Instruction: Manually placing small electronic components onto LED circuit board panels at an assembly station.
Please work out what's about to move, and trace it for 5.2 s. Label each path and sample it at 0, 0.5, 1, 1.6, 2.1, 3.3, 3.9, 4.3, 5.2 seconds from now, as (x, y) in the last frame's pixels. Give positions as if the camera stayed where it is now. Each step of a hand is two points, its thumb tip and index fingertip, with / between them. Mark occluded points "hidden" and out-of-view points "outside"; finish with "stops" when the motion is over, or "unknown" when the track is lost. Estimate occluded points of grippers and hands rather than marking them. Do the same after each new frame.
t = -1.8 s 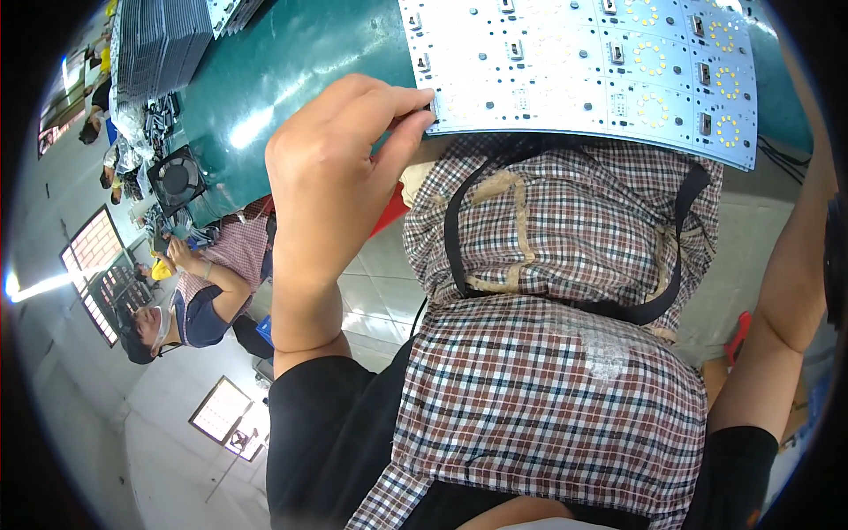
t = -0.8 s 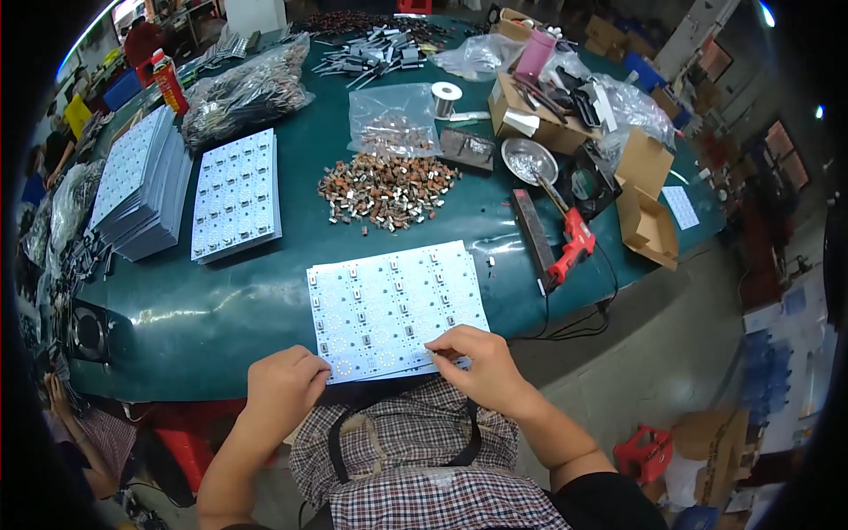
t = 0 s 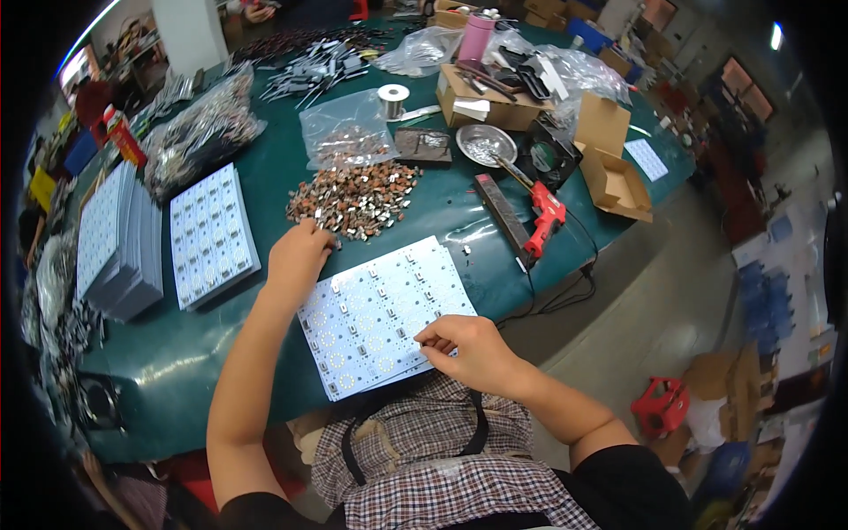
small metal slide switch: (420, 344) (424, 343) (427, 342) (418, 342) (416, 343) (413, 348) (399, 353) stops
left hand: (325, 252)/(327, 244) (313, 241)/(309, 236) (270, 268)/(279, 269) (270, 347)/(276, 344) (269, 368)/(273, 357) (353, 379)/(348, 362) (356, 376)/(355, 370) (349, 379)/(348, 372) (353, 378)/(351, 376)
right hand: (424, 348)/(419, 335) (420, 351)/(415, 340) (434, 346)/(428, 333) (430, 344)/(423, 336) (431, 341)/(423, 335) (427, 345)/(426, 342) (437, 346)/(429, 334) (453, 340)/(446, 331) (458, 332)/(452, 325)

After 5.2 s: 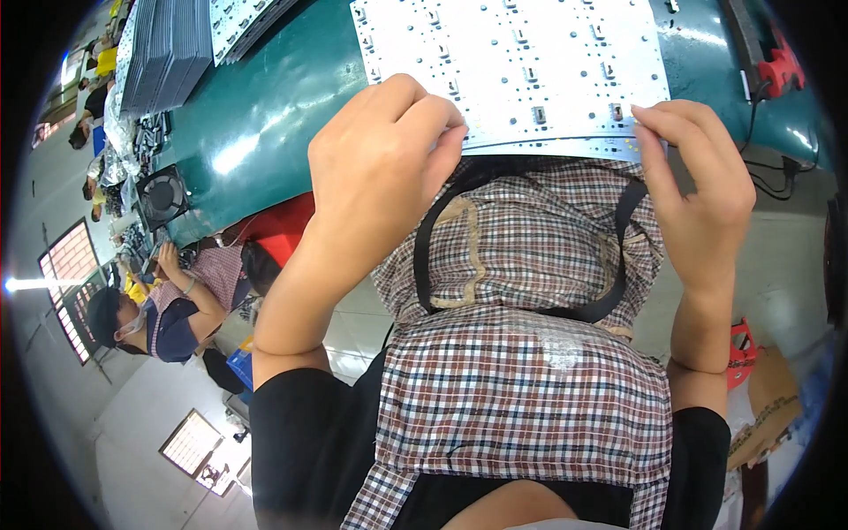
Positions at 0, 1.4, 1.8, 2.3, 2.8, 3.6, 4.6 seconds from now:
white LED circuit panel: (497, 46) outside outside outside outside stops
small metal slide switch: hidden hidden hidden hidden hidden outside (689, 4)
left hand: (447, 136)/(442, 133) (251, 108)/(271, 55) (242, 45)/(267, 9) (234, 39)/(262, 11) (232, 26)/(252, 10) outside outside

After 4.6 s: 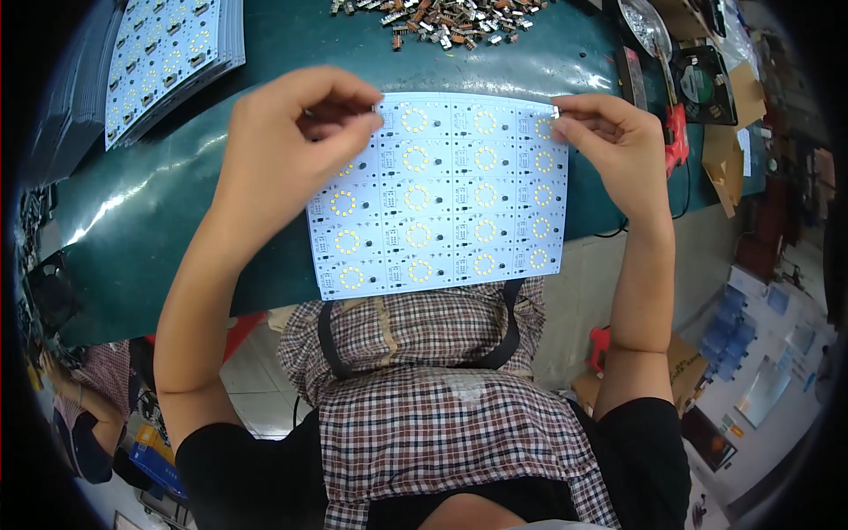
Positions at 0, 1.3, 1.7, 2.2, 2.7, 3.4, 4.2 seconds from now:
white LED circuit panel: (448, 193) (433, 200) (441, 199) (440, 197) (430, 199) stops
small metal slide switch: (555, 111) (522, 126) stops
small metal slide switch: (376, 109) (365, 177) (366, 175) (369, 161) (315, 135) (307, 145) (313, 142)
small metal slide switch: hidden hidden hidden hidden (511, 45) (523, 132) (513, 160)
left hand: (367, 121)/(367, 99) (357, 191)/(362, 166) (359, 187)/(365, 161) (357, 179)/(360, 152) (307, 152)/(308, 125) (300, 156)/(301, 138) (306, 155)/(302, 145)
right hand: (561, 121)/(555, 101) (541, 134)/(536, 117) (542, 135)/(537, 123) (541, 131)/(540, 117) (514, 50)/(522, 41) (527, 144)/(521, 119) (505, 166)/(513, 152)

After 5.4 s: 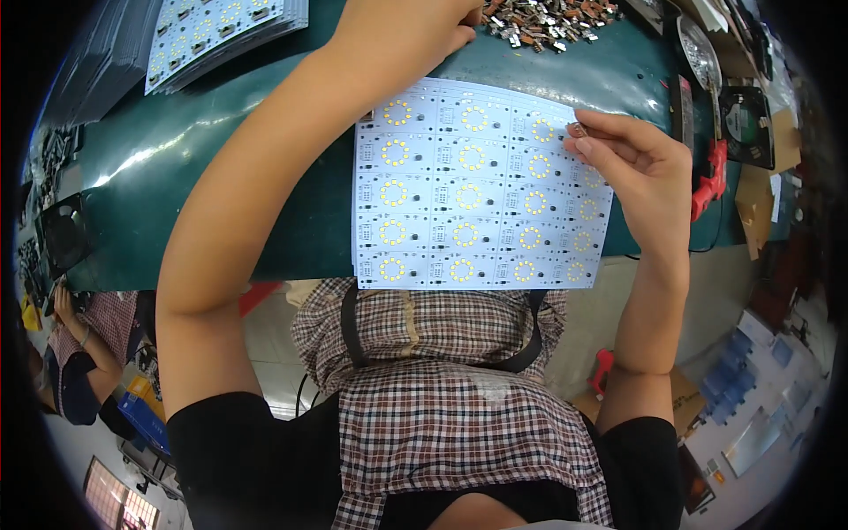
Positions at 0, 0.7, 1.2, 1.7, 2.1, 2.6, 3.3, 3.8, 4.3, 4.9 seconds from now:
small metal slide switch: (576, 130) (554, 122) (533, 121) (537, 119) (537, 119) (543, 117) (547, 112) (544, 114) (538, 114) (518, 120)
small metal slide switch: hidden (427, 77) (415, 102) (447, 149) (452, 165) (454, 165) (458, 165) (460, 161) (463, 160) (448, 113)
left hand: (477, 29)/(467, 24) (407, 67)/(413, 67) (398, 107)/(409, 85) (434, 160)/(443, 136) (438, 172)/(446, 155) (441, 170)/(448, 151) (442, 169)/(451, 155) (443, 166)/(452, 152) (447, 167)/(455, 151) (438, 123)/(440, 107)
right hand: (585, 143)/(579, 114) (562, 137)/(556, 114) (549, 134)/(540, 115) (553, 129)/(543, 109) (556, 131)/(543, 109) (561, 130)/(559, 112) (563, 125)/(558, 106) (565, 127)/(559, 108) (561, 123)/(560, 110) (574, 58)/(582, 48)

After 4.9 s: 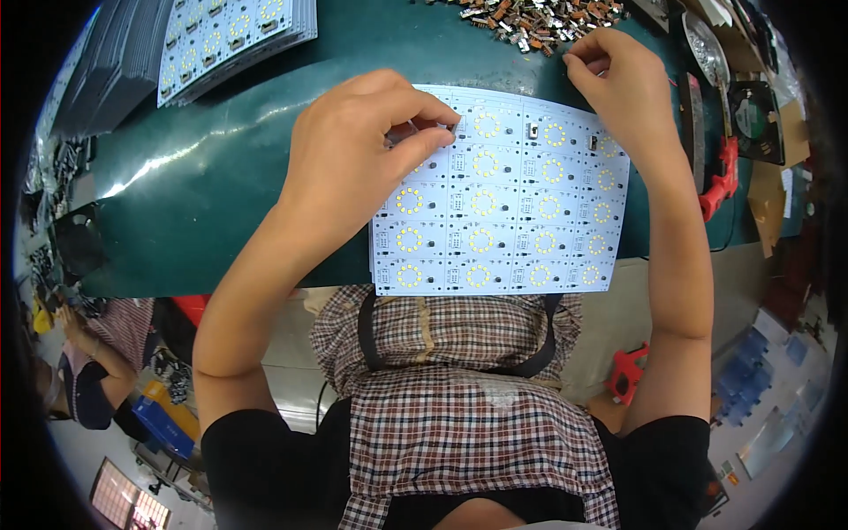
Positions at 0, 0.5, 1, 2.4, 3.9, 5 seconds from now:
small metal slide switch: hidden (604, 104) (596, 163) (599, 176) (579, 176) (592, 173)
left hand: (441, 139)/(442, 123) (437, 136)/(434, 123) (431, 135)/(428, 122) (429, 127)/(430, 118) (429, 120)/(430, 108) (453, 55)/(454, 55)
right hand: (572, 63)/(579, 53) (606, 116)/(606, 91) (603, 172)/(604, 156) (598, 184)/(595, 160) (587, 186)/(590, 170) (600, 186)/(598, 168)

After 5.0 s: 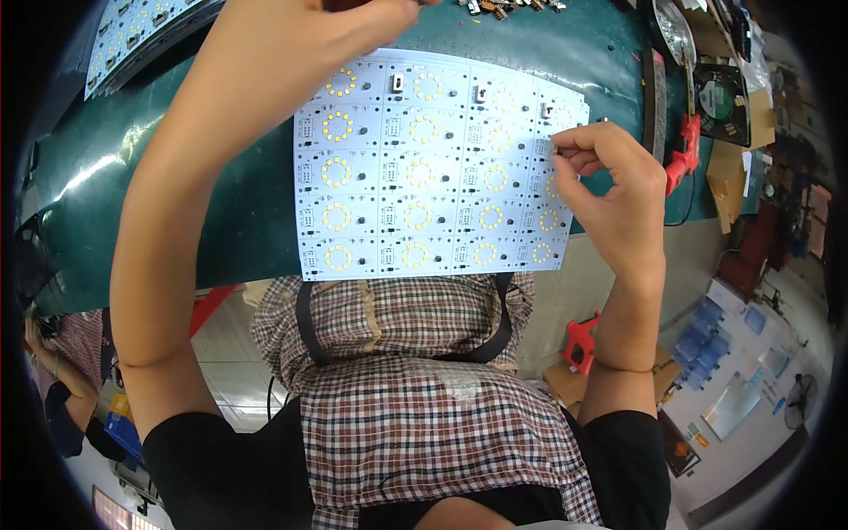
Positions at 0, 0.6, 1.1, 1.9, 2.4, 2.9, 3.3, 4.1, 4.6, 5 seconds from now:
small metal slide switch: (554, 146) (547, 144) (537, 153) (554, 143) (549, 145) (549, 145) (549, 145) hidden hidden hidden
small metal slide switch: hidden (346, 95) (351, 158) (383, 133) (379, 141) (317, 115) (315, 124) (316, 126) (323, 120) (329, 120)
small metal slide switch: hidden hidden hidden hidden hidden hidden (547, 29) (541, 162) (524, 160) (498, 128)
left hand: (409, 11)/(409, 11) (321, 108)/(340, 83) (340, 170)/(349, 149) (373, 146)/(382, 119) (370, 152)/(379, 128) (306, 135)/(308, 113) (303, 140)/(303, 118) (295, 137)/(298, 130) (288, 142)/(296, 129) (301, 127)/(307, 108)
right hand: (561, 160)/(560, 141) (558, 158)/(554, 138) (544, 171)/(545, 156) (558, 152)/(560, 144) (567, 131)/(569, 116) (514, 20)/(520, 20) (551, 41)/(548, 19) (547, 171)/(546, 144) (527, 171)/(527, 145) (507, 140)/(502, 117)

